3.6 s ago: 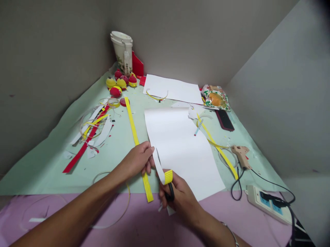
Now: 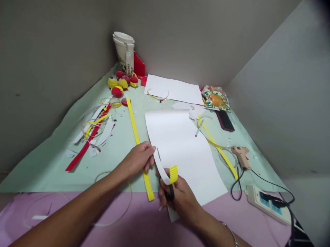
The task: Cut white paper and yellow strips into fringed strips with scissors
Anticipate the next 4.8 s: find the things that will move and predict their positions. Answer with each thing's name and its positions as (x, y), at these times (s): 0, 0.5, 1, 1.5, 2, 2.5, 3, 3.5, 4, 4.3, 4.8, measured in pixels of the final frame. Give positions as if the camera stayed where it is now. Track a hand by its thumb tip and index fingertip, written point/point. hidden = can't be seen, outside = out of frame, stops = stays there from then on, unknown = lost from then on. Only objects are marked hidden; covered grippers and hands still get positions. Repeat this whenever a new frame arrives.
right hand: (160, 179)/(155, 179) (159, 175)/(160, 189) (159, 178)/(158, 187) (159, 181)/(155, 179) (158, 178)/(158, 184) (160, 184)/(155, 179) (159, 176)/(160, 185) (160, 177)/(161, 190) (159, 183)/(161, 187) (159, 180)/(162, 191) (159, 181)/(162, 195)

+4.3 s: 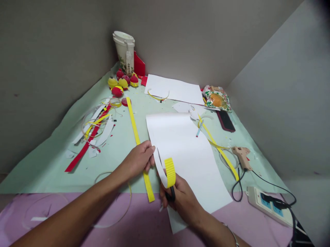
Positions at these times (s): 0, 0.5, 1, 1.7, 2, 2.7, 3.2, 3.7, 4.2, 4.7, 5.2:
black-handled scissors: (168, 189) (168, 191) (167, 185) (169, 189) (169, 190) (168, 187) (169, 192) (169, 193) (169, 195) (169, 192) (168, 189)
right hand: (159, 182)/(162, 193) (160, 182)/(162, 196) (159, 176)/(160, 185) (160, 182)/(162, 190) (161, 186)/(158, 190) (159, 181)/(161, 186) (160, 185)/(160, 193) (159, 185)/(161, 190) (160, 183)/(161, 197) (159, 183)/(162, 190) (159, 180)/(160, 186)

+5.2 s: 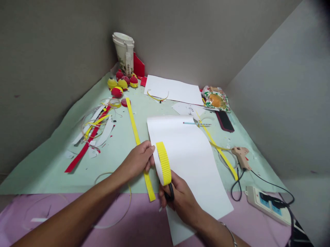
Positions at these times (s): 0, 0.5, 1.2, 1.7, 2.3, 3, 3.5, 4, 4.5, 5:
black-handled scissors: (168, 189) (168, 194) (168, 194) (167, 184) (166, 186) (168, 197) (166, 185) (165, 181) stops
right hand: (158, 180)/(160, 186) (159, 185)/(161, 195) (158, 187)/(160, 193) (160, 192)/(154, 178) (159, 182)/(158, 185) (159, 185)/(160, 193) (159, 182)/(158, 187) (159, 178)/(156, 179) (159, 178)/(155, 177) (160, 178)/(155, 177)

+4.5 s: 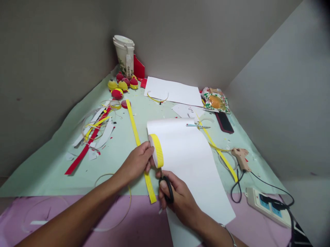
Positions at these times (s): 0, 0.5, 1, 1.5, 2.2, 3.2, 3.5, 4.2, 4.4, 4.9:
white paper sheet with yellow corrugated back: (185, 169) (186, 170) (186, 170) (186, 170) (186, 170) (186, 170) (186, 172) (193, 174) (193, 174) (190, 170)
left hand: (157, 148)/(155, 155) (157, 148)/(155, 156) (158, 148)/(155, 156) (157, 148)/(155, 155) (157, 147)/(156, 155) (158, 148)/(155, 156) (155, 146)/(152, 152) (169, 174)/(181, 209) (166, 202)/(161, 217) (159, 139)/(152, 148)
right hand: (160, 180)/(155, 178) (160, 180)/(155, 178) (160, 180)/(156, 178) (160, 180)/(156, 179) (160, 181)/(156, 179) (161, 178)/(156, 178) (161, 178)/(156, 177) (160, 176)/(155, 177) (159, 176)/(152, 173) (162, 179)/(153, 171)

